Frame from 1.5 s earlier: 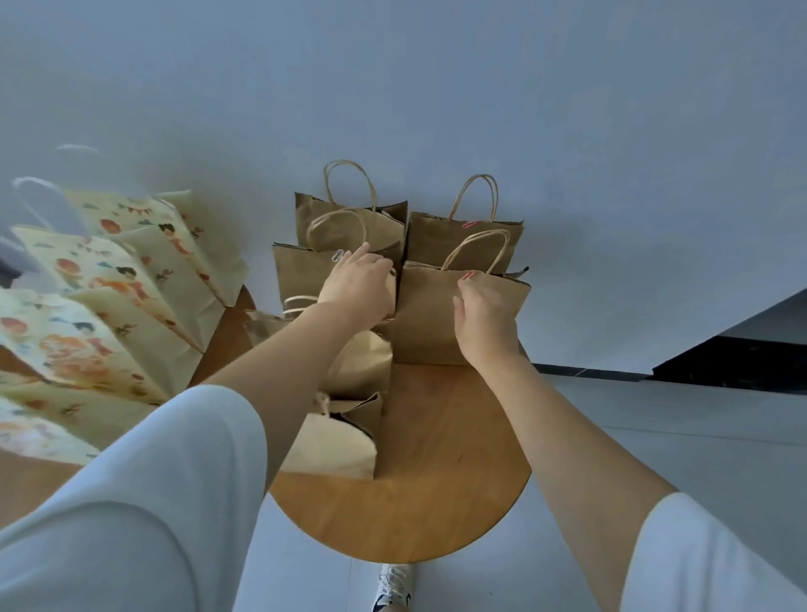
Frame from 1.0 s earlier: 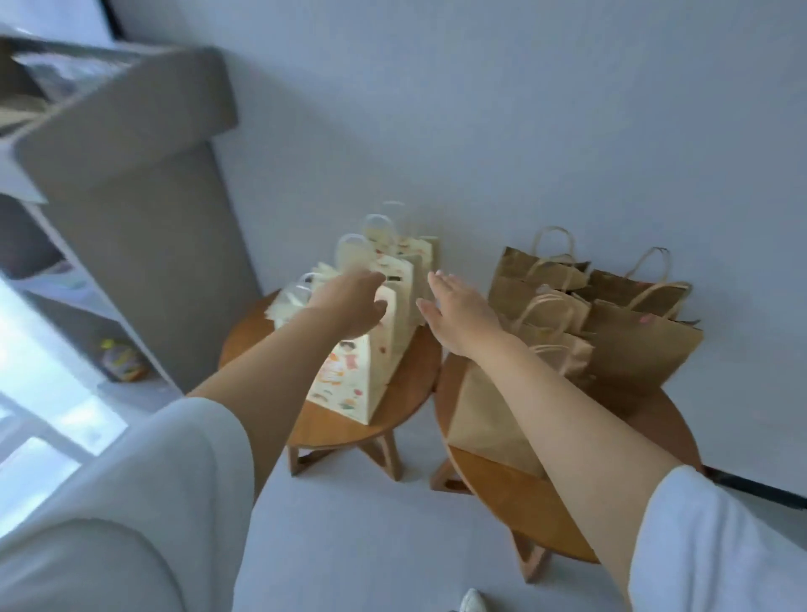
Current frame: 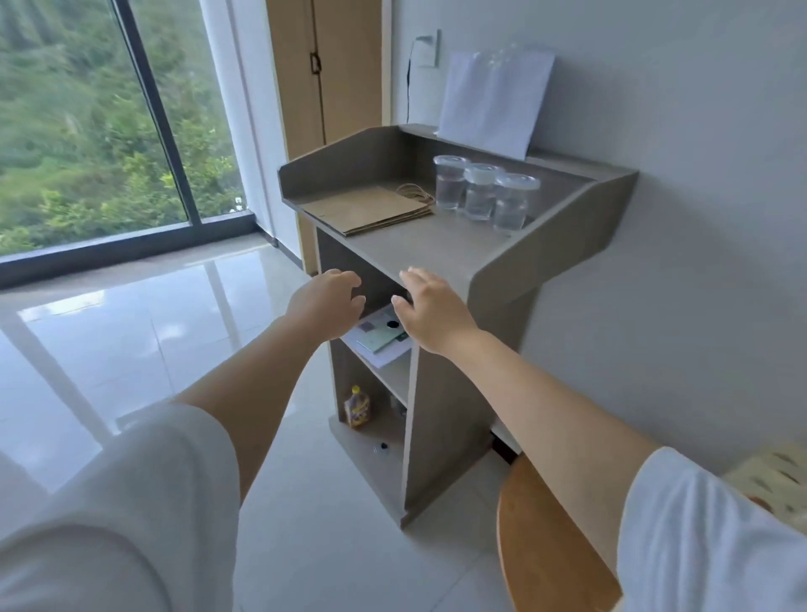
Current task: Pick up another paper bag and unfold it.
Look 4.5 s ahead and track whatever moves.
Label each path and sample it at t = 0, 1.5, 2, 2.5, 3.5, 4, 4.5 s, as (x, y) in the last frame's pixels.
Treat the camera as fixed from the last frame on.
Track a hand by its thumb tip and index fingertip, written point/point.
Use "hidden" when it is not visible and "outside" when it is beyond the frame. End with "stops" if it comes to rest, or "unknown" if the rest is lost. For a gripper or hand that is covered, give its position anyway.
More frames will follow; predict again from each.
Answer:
brown paper bag: (366, 206) (349, 209) (382, 272) (373, 430) (445, 520) (489, 547) (567, 543)
left hand: (361, 290)/(358, 275) (327, 224)/(338, 222) (334, 235)/(343, 225) (269, 432)/(321, 406) (347, 420)/(355, 425) (421, 457)/(412, 466) (535, 433)/(527, 442)
right hand: (398, 295)/(403, 272) (357, 233)/(357, 223) (395, 298)/(423, 296) (381, 372)/(372, 386) outside (490, 601)/(488, 601) (598, 521)/(595, 527)

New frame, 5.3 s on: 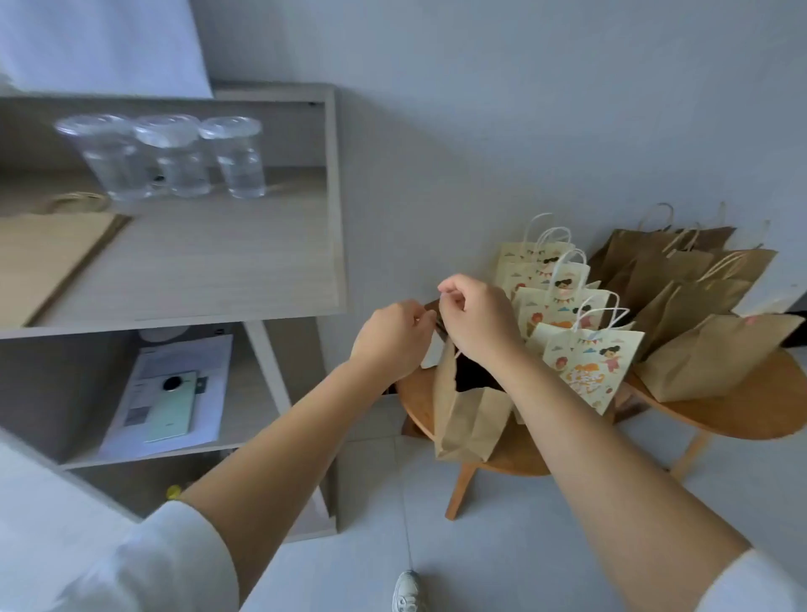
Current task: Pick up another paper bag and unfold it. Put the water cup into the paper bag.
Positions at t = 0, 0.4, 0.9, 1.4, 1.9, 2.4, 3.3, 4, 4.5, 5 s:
brown paper bag: (469, 404) (461, 426) (461, 426) (461, 426) (461, 426) (461, 426) (459, 377) (464, 391) (468, 399) (479, 377)
lidded plastic water cup: (238, 156) (238, 156) (238, 156) (249, 162) (236, 224) (439, 392) (524, 316) (513, 305) (483, 325) (459, 378)
left hand: (426, 309)/(425, 334) (247, 234)/(244, 225) (233, 174)/(194, 162) (269, 168)/(231, 156) (260, 243)/(222, 189) (470, 455)/(443, 357) (463, 398)/(449, 371) (445, 365)/(447, 330) (446, 353)/(456, 329) (446, 350)/(455, 323)
right hand: (447, 292)/(437, 284) (292, 219)/(289, 213) (238, 148)/(242, 137) (249, 134)/(251, 122) (182, 211)/(232, 139) (422, 433)/(439, 322) (516, 334)/(525, 284) (512, 320)/(508, 278) (478, 341)/(475, 301) (462, 390)/(458, 351)

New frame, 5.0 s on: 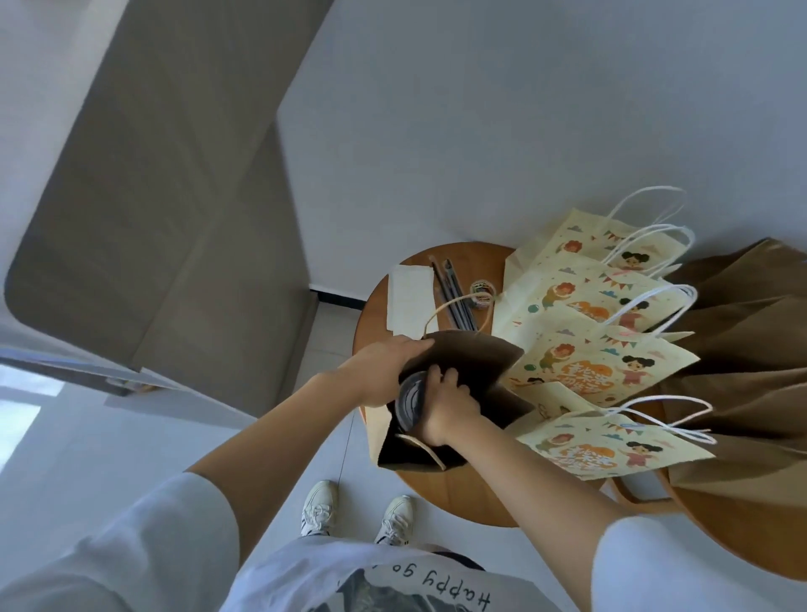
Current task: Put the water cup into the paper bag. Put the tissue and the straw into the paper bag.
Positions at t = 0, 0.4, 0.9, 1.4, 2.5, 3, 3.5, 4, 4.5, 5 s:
brown paper bag: (448, 397) (442, 401) (430, 410) stops
lidded plastic water cup: (414, 401) (393, 418) (407, 411) stops
white tissue: hidden hidden (412, 300) (412, 300) (417, 302) (439, 282) (459, 273) (456, 273) (526, 289) (510, 342)
wrapped black straw: hidden hidden hidden hidden (441, 313) (453, 293) (463, 325) (460, 265) (533, 274) (520, 326)
left hand: (400, 375)/(433, 333) (374, 369)/(414, 323) (381, 333)/(396, 335) (402, 305)/(401, 310) (410, 300)/(399, 295) (414, 278)/(403, 279) (429, 271)/(425, 273) (482, 258)/(489, 253) (441, 281)/(436, 269) (494, 448)/(471, 402)
right hand: (408, 425)/(431, 360) (392, 430)/(411, 380) (479, 339)/(478, 353) (454, 308)/(452, 314) (437, 303)/(440, 304) (442, 274)/(445, 279) (445, 271)/(444, 276) (471, 217)/(482, 200) (558, 274)/(565, 272) (554, 340)/(559, 339)

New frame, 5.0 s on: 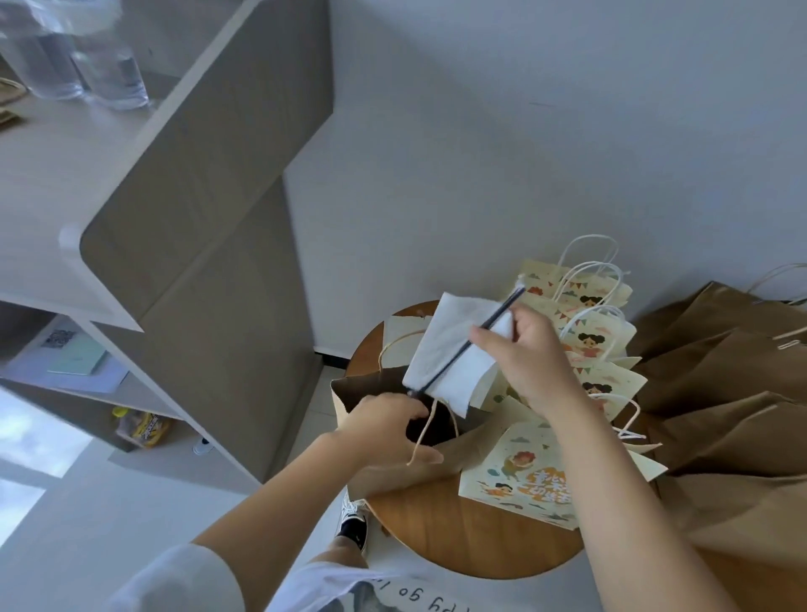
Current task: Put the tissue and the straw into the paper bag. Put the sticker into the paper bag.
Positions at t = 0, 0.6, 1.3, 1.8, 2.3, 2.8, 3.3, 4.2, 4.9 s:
brown paper bag: (410, 442) (423, 437) (423, 437) (423, 437) (423, 437) (423, 437) (423, 437) (415, 422) (411, 430)
white tissue: (456, 351) (429, 419) (429, 419) (429, 419) (429, 419) (429, 419) (429, 419) hidden hidden
wrapped black straw: (469, 342) (430, 422) (430, 422) (430, 422) (430, 422) (430, 422) (430, 422) hidden hidden
stack of white tissues: (401, 341) (401, 341) (401, 341) (417, 344) (420, 348) (411, 340) (409, 348) stops
white paper clip: hidden hidden hidden hidden hidden (447, 322) (432, 303) (476, 371) (437, 396)
left hand: (443, 445)/(429, 410) (382, 371)/(391, 370) (411, 338)/(407, 348) (435, 346)/(420, 345) (429, 338)/(425, 341) (407, 333)/(398, 329) (429, 306)/(431, 304) (410, 381)/(409, 348) (377, 380)/(378, 381)
right hand: (469, 326)/(472, 325) (444, 364)/(446, 360) (462, 328)/(456, 333) (466, 341)/(465, 348) (466, 339)/(461, 342) (452, 321)/(451, 315) (437, 303)/(427, 302) (479, 368)/(467, 352) (443, 389)/(435, 389)

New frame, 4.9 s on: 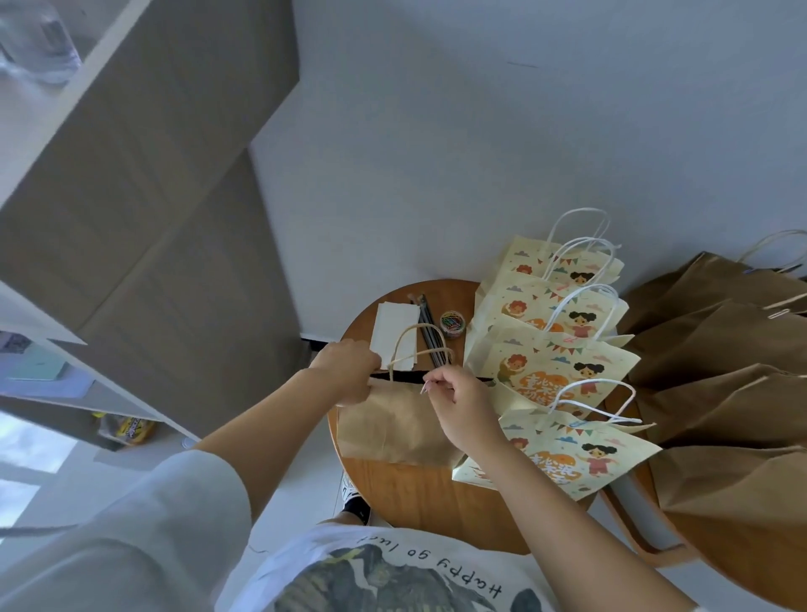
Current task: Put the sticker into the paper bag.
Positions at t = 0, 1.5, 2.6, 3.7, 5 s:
brown paper bag: (401, 419) (400, 417) outside outside outside
white paper clip: (425, 387) (399, 376) outside outside outside
left hand: (361, 373)/(363, 374) (349, 377)/(359, 373) outside/(432, 534) outside outside
right hand: (430, 380)/(422, 381) (451, 394)/(455, 374) outside outside outside

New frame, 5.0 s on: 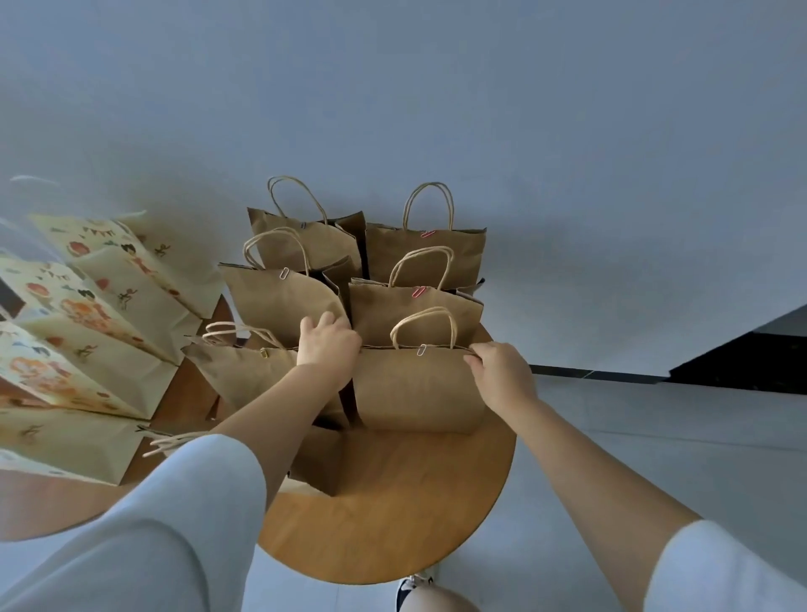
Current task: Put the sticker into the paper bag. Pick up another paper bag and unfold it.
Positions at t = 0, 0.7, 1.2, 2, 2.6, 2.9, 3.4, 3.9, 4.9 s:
brown paper bag: (419, 386) (313, 520) hidden hidden hidden hidden hidden hidden hidden
white paper clip: (421, 350) (312, 463) hidden hidden hidden hidden hidden hidden hidden
left hand: (350, 344)/(355, 340) (38, 494)/(59, 451) outside outside outside outside outside outside unknown
right hand: (468, 350)/(471, 356) (126, 484)/(147, 426) outside outside outside outside outside outside outside

